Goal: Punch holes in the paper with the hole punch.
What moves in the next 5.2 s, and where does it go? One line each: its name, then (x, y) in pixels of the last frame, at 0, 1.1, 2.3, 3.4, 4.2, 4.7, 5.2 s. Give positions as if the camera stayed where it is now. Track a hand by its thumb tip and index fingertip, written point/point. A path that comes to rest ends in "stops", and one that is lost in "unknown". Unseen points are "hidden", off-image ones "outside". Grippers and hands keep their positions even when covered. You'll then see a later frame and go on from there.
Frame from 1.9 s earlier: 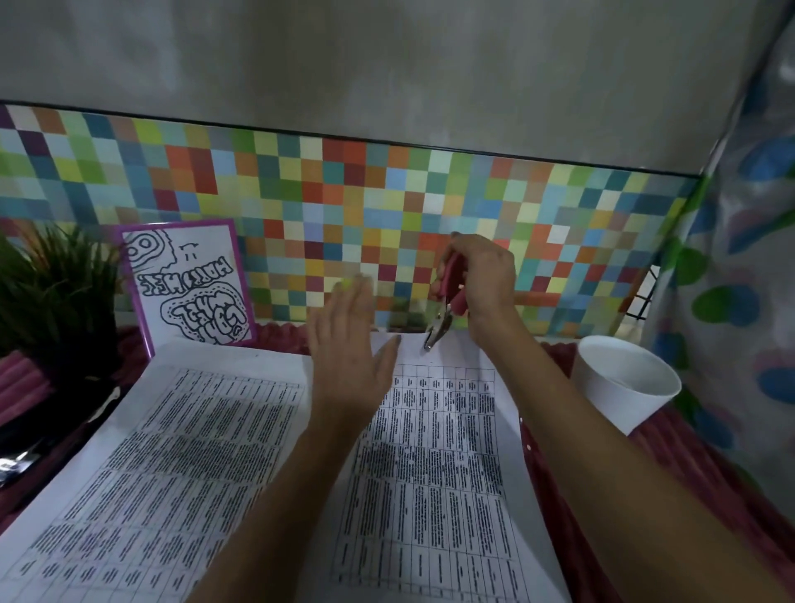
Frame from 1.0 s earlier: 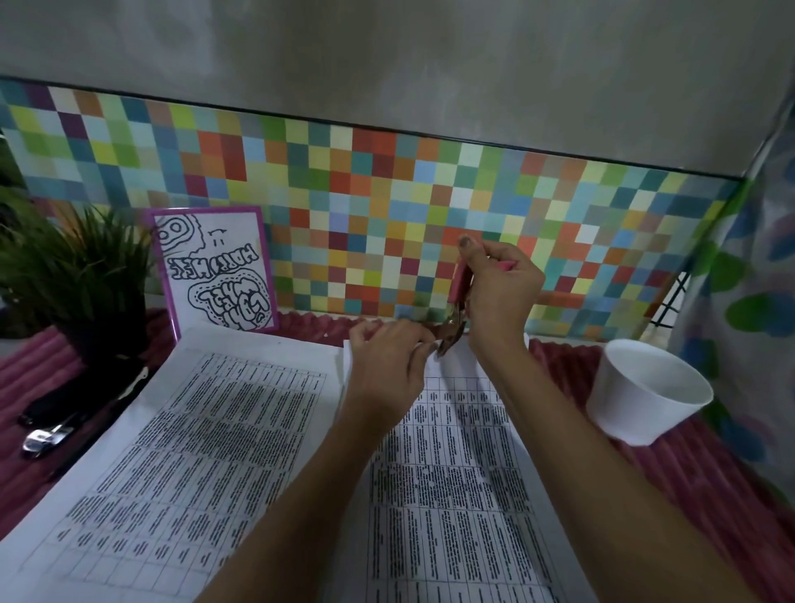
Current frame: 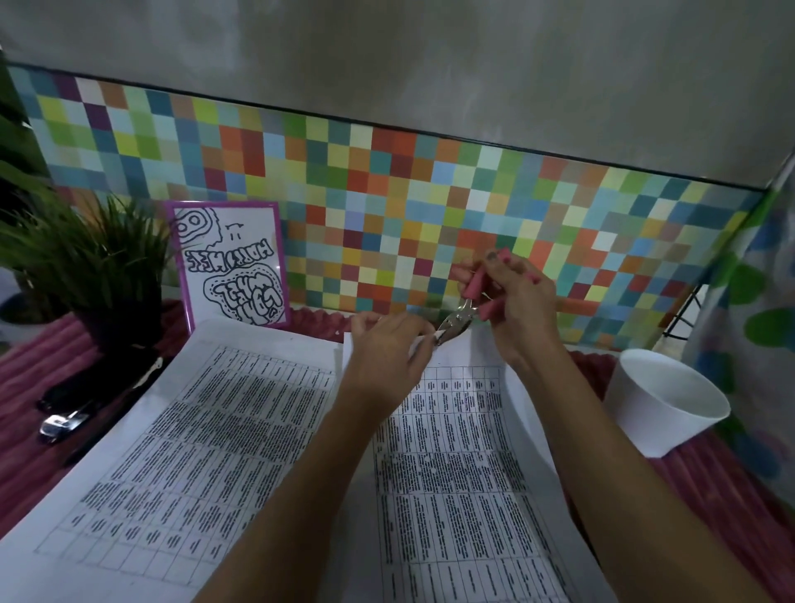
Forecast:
pink-handled hole punch: (472, 302) (489, 308) (457, 319) (461, 337) (482, 330) (502, 320) (507, 322)
printed paper sheet: (453, 472) (472, 483) (471, 490) (472, 505) (477, 514) (463, 504) (456, 510)
left hand: (430, 335)/(432, 334) (448, 342)/(451, 348) (440, 283)/(451, 273) (447, 366)/(447, 353) (455, 357)/(456, 362) (447, 354)/(445, 360) (454, 356)/(451, 361)
right hand: (483, 260)/(479, 258) (497, 250)/(505, 265) (445, 268)/(446, 263) (472, 287)/(461, 285) (514, 259)/(485, 273) (523, 265)/(505, 262) (527, 266)/(503, 269)

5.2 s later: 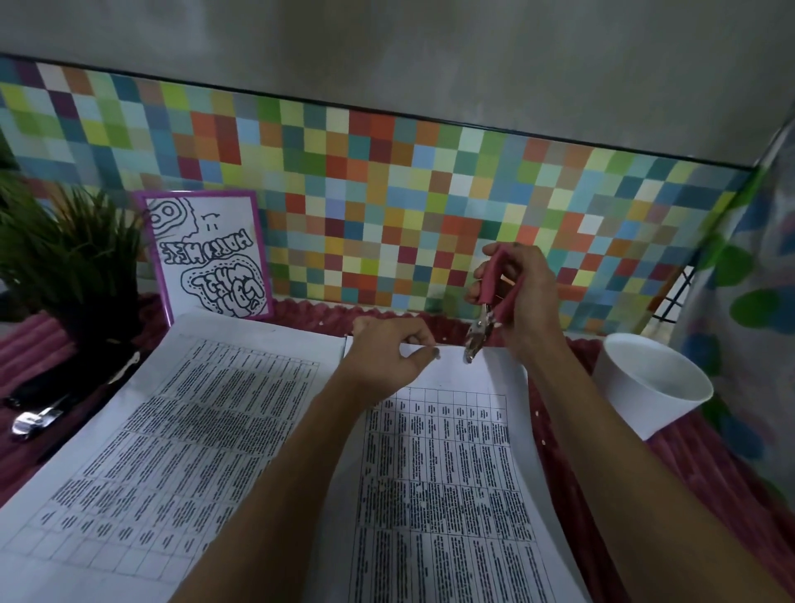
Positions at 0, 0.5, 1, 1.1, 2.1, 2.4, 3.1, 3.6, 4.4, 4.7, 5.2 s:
pink-handled hole punch: (488, 308) (506, 306) (500, 306) (499, 306) (498, 311) (512, 311) (581, 359) (616, 339) (437, 354) (370, 410) (318, 381)
printed paper sheet: (437, 497) (432, 496) (433, 501) (433, 502) (435, 500) (434, 501) (539, 426) (573, 311) (161, 356) (135, 478) (178, 462)
left hand: (435, 344)/(433, 349) (432, 342)/(428, 348) (479, 344)/(482, 343) (474, 342)/(476, 345) (468, 340)/(471, 342) (475, 353)/(476, 356) (476, 274)/(448, 237) (415, 299)/(388, 286) (147, 314)/(121, 263) (101, 431)/(117, 408) (84, 443)/(80, 458)
right hand: (507, 251)/(483, 255) (516, 250)/(494, 260) (518, 249)/(489, 260) (518, 250)/(488, 260) (506, 262)/(486, 254) (522, 260)/(502, 250) (536, 350)/(541, 367) (599, 279)/(592, 290) (381, 301)/(387, 313) (324, 388)/(328, 392) (317, 388)/(330, 371)

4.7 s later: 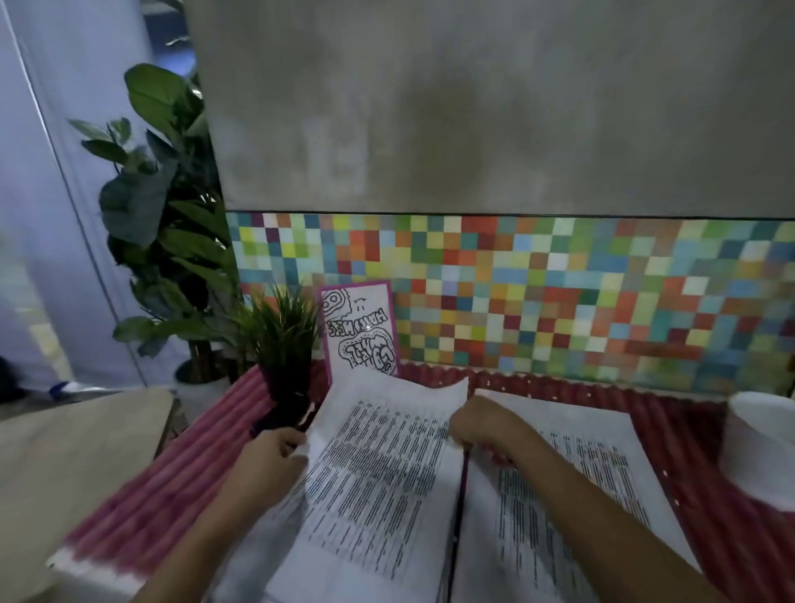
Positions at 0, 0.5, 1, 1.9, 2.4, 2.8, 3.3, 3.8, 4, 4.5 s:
pink-handled hole punch: (499, 455) (449, 430) (498, 424) (578, 415) (558, 390) (564, 371) (554, 371) (600, 324) (586, 321) (555, 308)
printed paper sheet: (373, 472) (385, 470) (400, 437) stops
printed paper sheet: (559, 485) (559, 485) (559, 485) (572, 452) (559, 437) (568, 442) (569, 447) (575, 438) (574, 431) (551, 420)
left hand: (301, 458)/(308, 443) (292, 466)/(291, 477) (517, 403)/(492, 373) (522, 406)/(518, 372) (511, 406)/(489, 350) (508, 388)/(513, 380) (511, 381)/(519, 389) (516, 369)/(519, 368) (522, 367)/(527, 374) (518, 364)/(527, 372)
right hand: (457, 435)/(463, 437) (449, 435)/(456, 423) (568, 422)/(579, 420) (564, 422)/(558, 393) (530, 398)/(521, 378) (538, 372)/(544, 384) (528, 372)/(546, 388) (573, 312)/(599, 285) (609, 273)/(601, 270) (573, 263)/(563, 265)

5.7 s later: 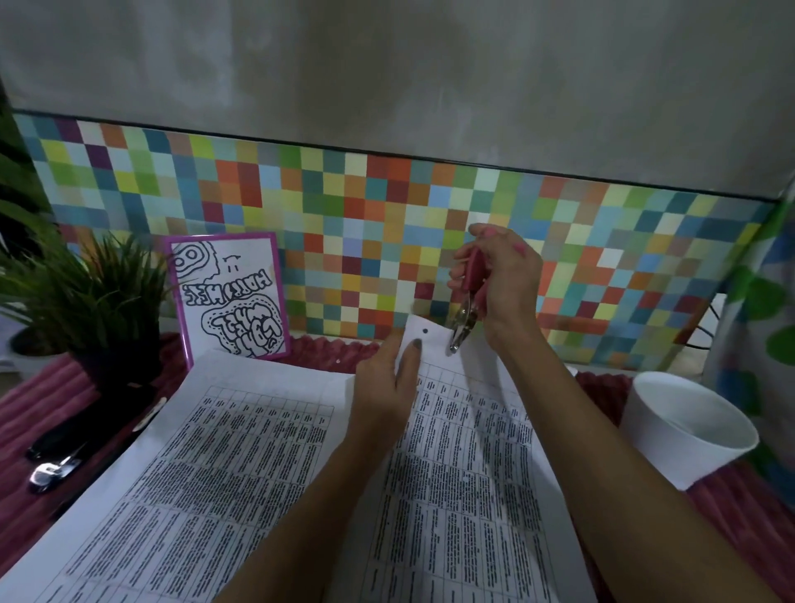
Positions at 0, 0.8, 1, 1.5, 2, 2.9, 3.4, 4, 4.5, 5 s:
pink-handled hole punch: (471, 298) (519, 304) (520, 306) (506, 306) (517, 301) (492, 329) (529, 319) (533, 327) (516, 332) (505, 335)
printed paper sheet: (457, 487) (459, 485) (458, 485) (454, 486) (463, 482) (470, 513) (459, 514) (457, 521) (456, 531) (452, 529)
left hand: (414, 340)/(421, 362) (413, 340)/(417, 363) (419, 341)/(423, 353) (427, 351)/(431, 347) (428, 347)/(428, 368) (463, 369)/(461, 373) (440, 362)/(441, 364) (444, 368)/(445, 371) (489, 381)/(487, 381) (474, 380)/(476, 373)
right hand: (478, 241)/(468, 233) (534, 251)/(524, 251) (538, 258)/(532, 260) (513, 259)/(506, 240) (537, 243)/(529, 229) (491, 281)/(484, 262) (532, 264)/(523, 255) (547, 267)/(534, 271) (526, 274)/(512, 280) (510, 280)/(501, 262)

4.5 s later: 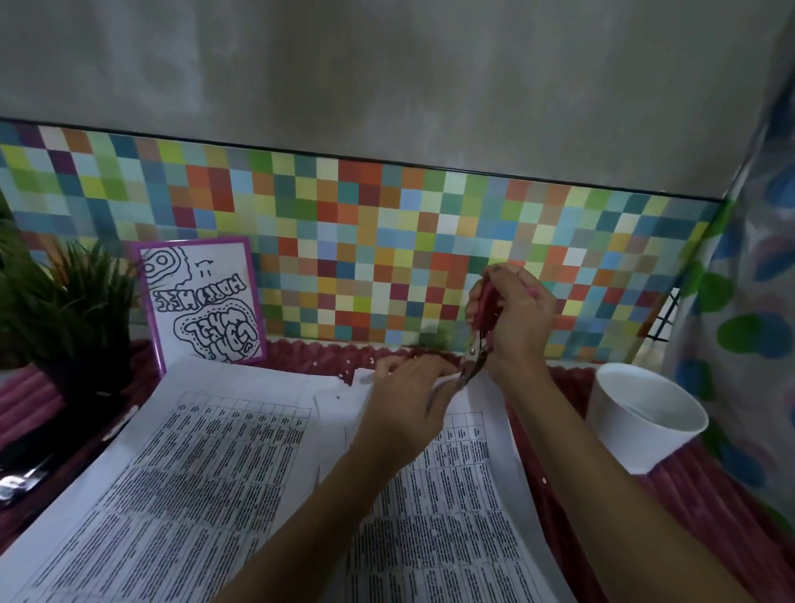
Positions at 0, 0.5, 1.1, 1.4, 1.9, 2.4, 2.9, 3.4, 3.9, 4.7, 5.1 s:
pink-handled hole punch: (483, 328) (473, 332) (496, 338) (500, 335) (566, 383) (599, 350) (496, 306) hidden hidden (436, 373) (447, 359)
printed paper sheet: (429, 522) (425, 522) (440, 531) (436, 521) (462, 423) (463, 360) (309, 293) (179, 518) (195, 498) (179, 492) (179, 492)
printed paper sheet: hidden hidden hidden hidden outside outside outside outside outside (439, 457) (423, 471)
left hand: (459, 377)/(458, 376) (445, 376)/(447, 370) (454, 378)/(458, 373) (450, 381)/(455, 380) (486, 263)/(478, 236) (380, 337)/(380, 316) (216, 247)/(196, 224) (70, 504)/(84, 494) (71, 501)/(92, 505) (382, 386)/(364, 364) (387, 375)/(381, 358)
right hand: (492, 273)/(478, 279) (476, 279)/(467, 262) (503, 291)/(501, 266) (499, 290)/(495, 256) (501, 331)/(514, 344) (556, 288)/(555, 289) (437, 228)/(446, 235) (299, 439)/(311, 440) (334, 409)/(346, 387) (428, 377)/(428, 374) (424, 372)/(419, 358)

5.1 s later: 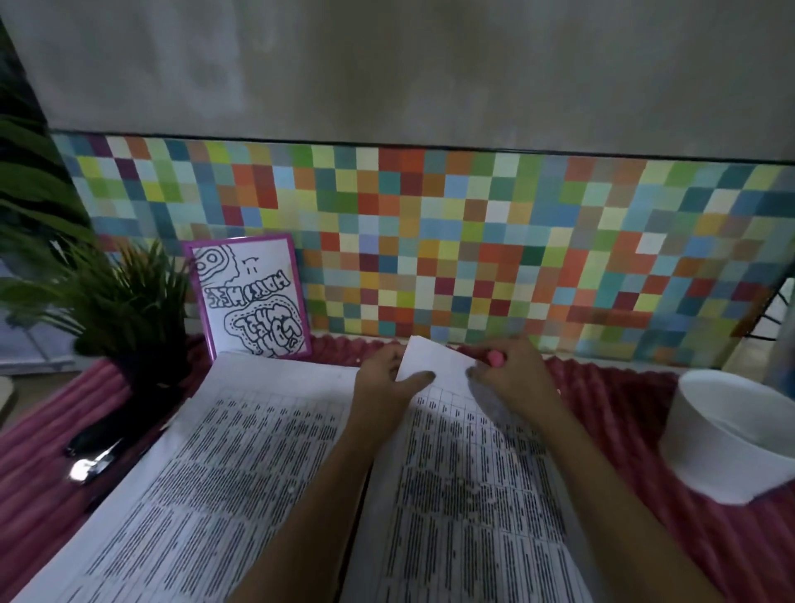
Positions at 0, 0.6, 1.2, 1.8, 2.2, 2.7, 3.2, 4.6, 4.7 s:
pink-handled hole punch: (497, 359) (479, 348) (477, 351) (604, 406) (550, 377) (477, 337) (509, 290) (468, 280) (467, 283)
printed paper sheet: (466, 495) (455, 495) (453, 497) (470, 492) (480, 509) (473, 517) (451, 517) (432, 519) (434, 522)
left hand: (430, 375)/(424, 357) (444, 371)/(435, 354) (450, 368)/(423, 335) (420, 352)/(426, 346) (434, 357)/(437, 348) (440, 350)/(448, 339) (439, 348)/(450, 355) (428, 342)/(432, 371) (432, 343)/(434, 372)
right hand: (471, 372)/(465, 358) (445, 344)/(445, 328) (450, 347)/(448, 346) (538, 356)/(553, 331) (504, 335)/(504, 305) (455, 339)/(454, 366) (536, 234)/(533, 221) (473, 223)/(464, 220) (466, 229)/(456, 220)

